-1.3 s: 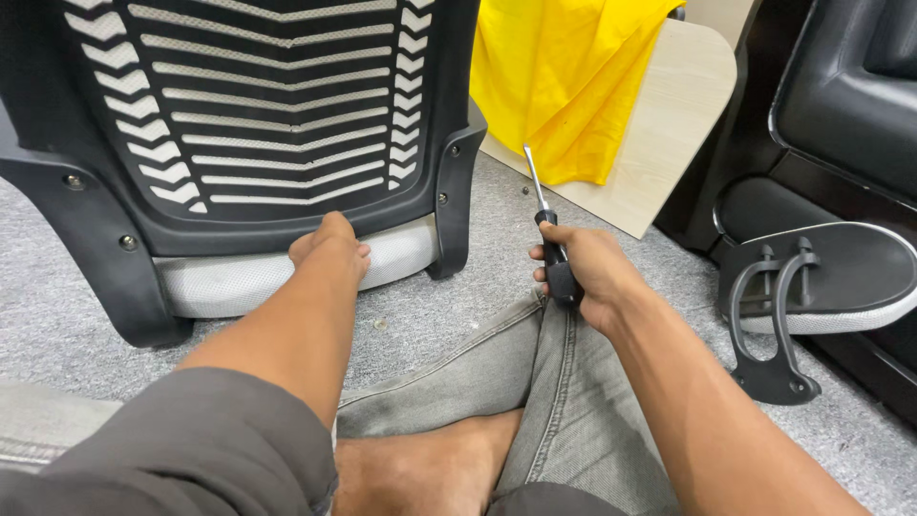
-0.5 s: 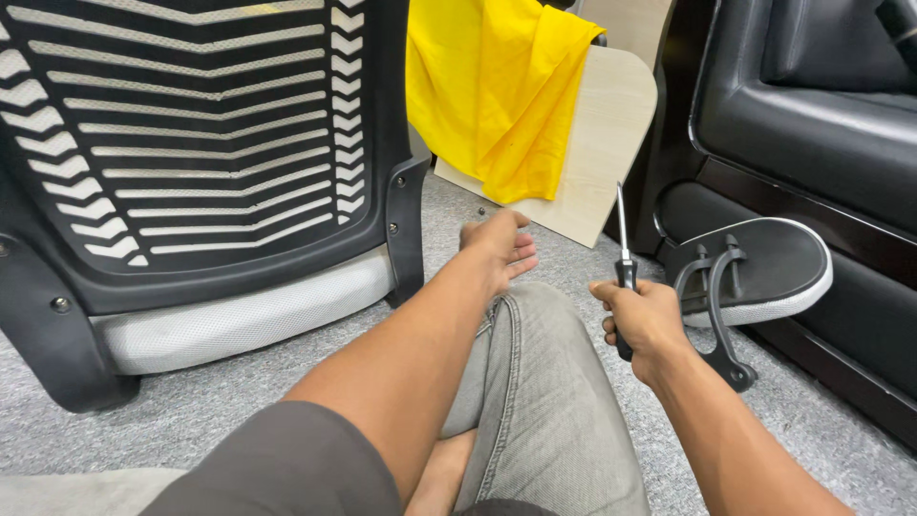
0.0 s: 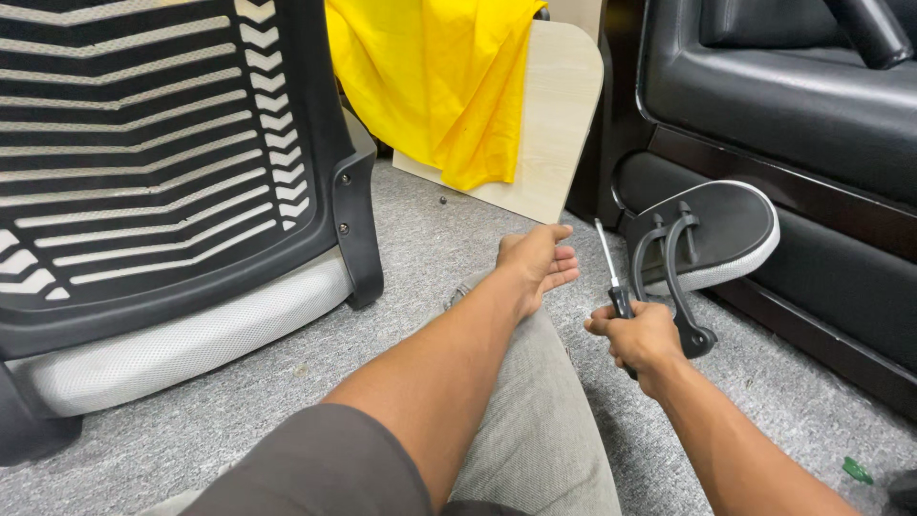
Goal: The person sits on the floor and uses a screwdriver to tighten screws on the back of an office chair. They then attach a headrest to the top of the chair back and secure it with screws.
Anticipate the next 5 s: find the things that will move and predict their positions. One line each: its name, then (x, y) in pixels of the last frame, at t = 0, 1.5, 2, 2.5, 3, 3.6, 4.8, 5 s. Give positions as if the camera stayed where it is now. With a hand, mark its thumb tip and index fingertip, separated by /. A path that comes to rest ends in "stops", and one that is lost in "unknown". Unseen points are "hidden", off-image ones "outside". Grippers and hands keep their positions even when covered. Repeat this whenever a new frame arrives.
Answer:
black-handled screwdriver: (619, 297) (594, 321) (655, 268) (655, 274) (631, 211) (443, 187) (355, 275) (355, 270)
black and grey headrest with bracket: (695, 248) (695, 248) (697, 246) (699, 252) (631, 186) (377, 156) (307, 198) (299, 199)
left hand: (566, 229)/(563, 238) (571, 251)/(571, 252) (572, 252)/(572, 253) (572, 258)/(567, 252) (565, 245)/(555, 243) (303, 101)/(379, 202) (291, 161)/(320, 177) (275, 165)/(334, 223)
right hand: (587, 324)/(597, 325) (580, 339)/(589, 343) (638, 290)/(646, 290) (638, 300)/(643, 302) (600, 241)/(607, 237) (410, 234)/(419, 234) (326, 323)/(339, 318) (327, 316)/(336, 314)

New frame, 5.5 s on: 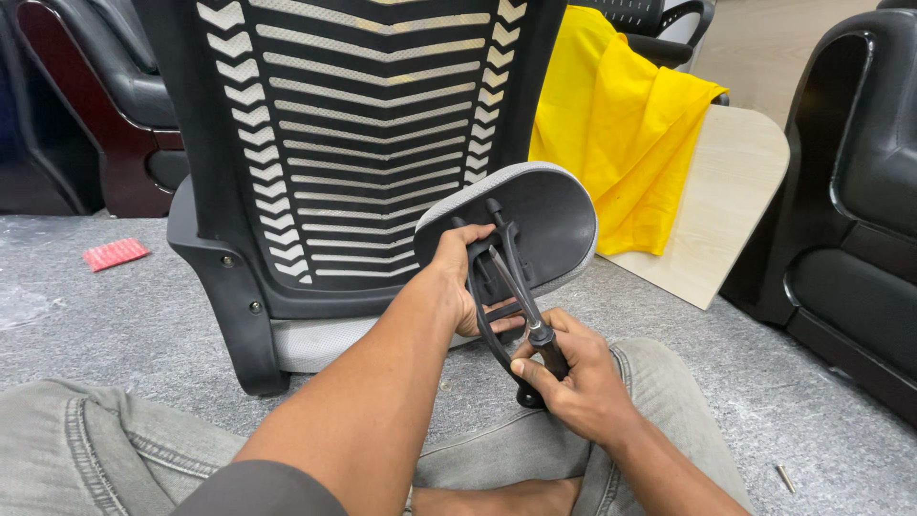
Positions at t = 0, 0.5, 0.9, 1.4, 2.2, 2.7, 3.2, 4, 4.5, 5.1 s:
black-handled screwdriver: (539, 331) (537, 338) (546, 327) (590, 307) (602, 305) (604, 311) (601, 320) (564, 347) (534, 354) (608, 306)
black and grey headrest with bracket: (507, 247) (489, 230) (504, 229) (534, 241) (489, 267) (480, 269) stops
small metal screw: hidden hidden hidden (539, 339) (544, 335) (549, 332) (548, 351) (539, 394) stops
left hand: (491, 223)/(508, 256) (484, 228)/(496, 252) (496, 220)/(510, 252) (538, 316)/(547, 324) (549, 371)/(539, 339) (543, 370)/(534, 346) (534, 370)/(523, 331) stops
right hand: (517, 367)/(523, 360) (516, 371)/(523, 362) (520, 360)/(525, 353) (549, 339)/(552, 340) (559, 336)/(556, 329) (561, 334)/(561, 331) (563, 350)/(560, 354) (550, 388)/(549, 393) (537, 394)/(558, 381) (583, 321)/(598, 329)

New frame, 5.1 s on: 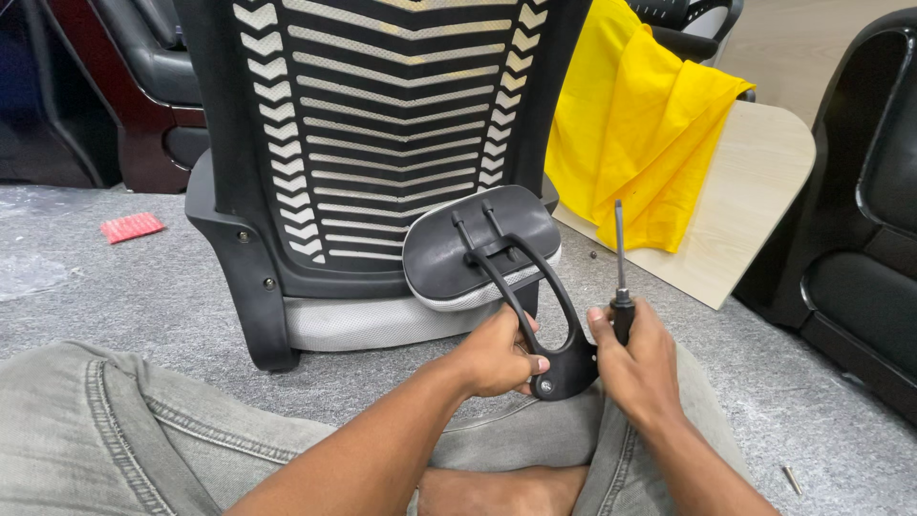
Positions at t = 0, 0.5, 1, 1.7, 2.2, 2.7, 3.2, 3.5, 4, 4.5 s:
black-handled screwdriver: (622, 300) (589, 265) (624, 216) (692, 41) outside outside outside outside outside outside
black and grey headrest with bracket: (490, 262) (496, 249) (508, 155) outside outside outside outside outside outside outside
small metal screw: (545, 386) (542, 387) (525, 339) hidden hidden hidden hidden hidden hidden hidden
left hand: (545, 360)/(531, 321) (550, 364)/(544, 307) (533, 321)/(534, 268) (518, 216)/(506, 174) (466, 105)/(451, 86) (399, 50)/(399, 32) outside (379, 2)/outside (395, 5)/outside outside
right hand: (595, 313)/(610, 322) (561, 274)/(556, 295) (582, 216)/(565, 215) (629, 38)/(609, 48) outside outside outside outside outside outside

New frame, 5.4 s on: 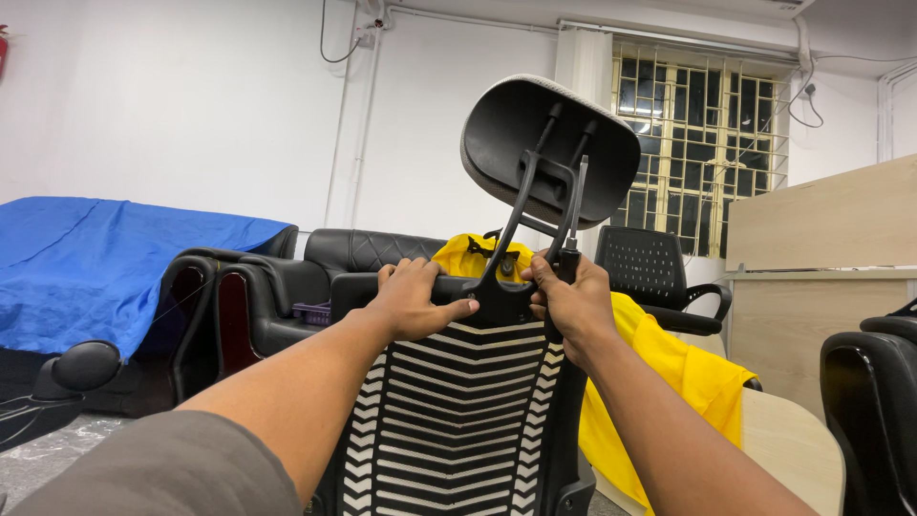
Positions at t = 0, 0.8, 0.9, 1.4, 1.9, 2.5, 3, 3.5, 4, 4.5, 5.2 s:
black-handled screwdriver: (569, 251) (545, 243) (552, 246) (550, 243) (544, 240) (535, 241) (520, 257) (518, 278) (510, 299) (522, 292) (495, 302)
black and grey headrest with bracket: (549, 172) (486, 171) (495, 169) (502, 174) (504, 188) (507, 184) (424, 186) (455, 184) (479, 184) (458, 184) (467, 183)
left hand: (476, 308)/(437, 275) (477, 327)/(438, 276) (476, 326)/(437, 276) (475, 323)/(441, 279) (470, 314)/(479, 259) (471, 315)/(496, 266) (475, 306)/(473, 257) (473, 307)/(482, 267) stops
right hand: (534, 261)/(532, 264) (518, 256)/(515, 261) (523, 257)/(519, 262) (522, 257)/(519, 263) (518, 250)/(516, 262) (516, 252)/(517, 251) (503, 267)/(510, 266) (503, 289)/(513, 294) (518, 334)/(526, 310) (544, 306)/(539, 283) (506, 308)/(507, 294)

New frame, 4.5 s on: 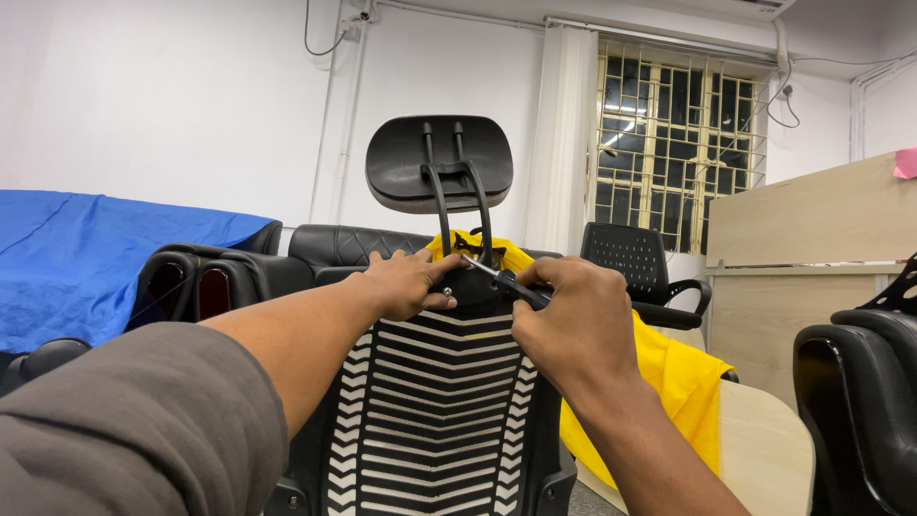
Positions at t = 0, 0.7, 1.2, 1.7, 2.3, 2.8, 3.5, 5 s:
black-handled screwdriver: (506, 284) (479, 294) (468, 294) (461, 292) (455, 292) (463, 288) (459, 291) (455, 298)
right hand: (527, 297)/(522, 275) (489, 299)/(490, 286) (475, 304)/(493, 275) (466, 302)/(488, 283) (461, 292)/(487, 283) (472, 292)/(499, 260) (469, 303)/(470, 273) (451, 312)/(482, 281)

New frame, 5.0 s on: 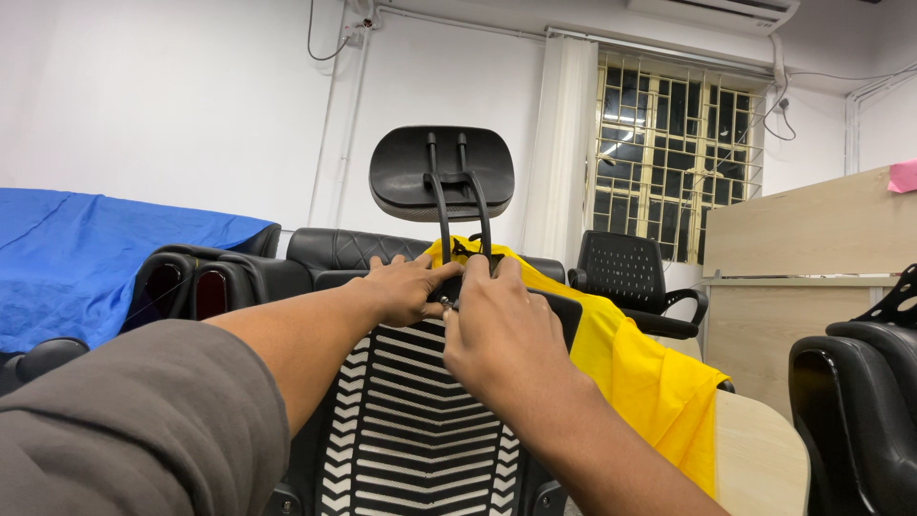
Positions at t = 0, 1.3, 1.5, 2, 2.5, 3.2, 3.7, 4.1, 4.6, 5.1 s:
black-handled screwdriver: (454, 304) (453, 304) (448, 299) (450, 300) (452, 300) (451, 301) (450, 298) (451, 299) (460, 308) (469, 317)
right hand: (450, 317)/(482, 287) (465, 328)/(472, 311) (452, 316)/(474, 311) (449, 298)/(479, 298) (460, 298)/(489, 298) (461, 301)/(486, 296) (466, 321)/(462, 308) (462, 322)/(463, 309) (449, 310)/(480, 312) (480, 335)/(502, 320)

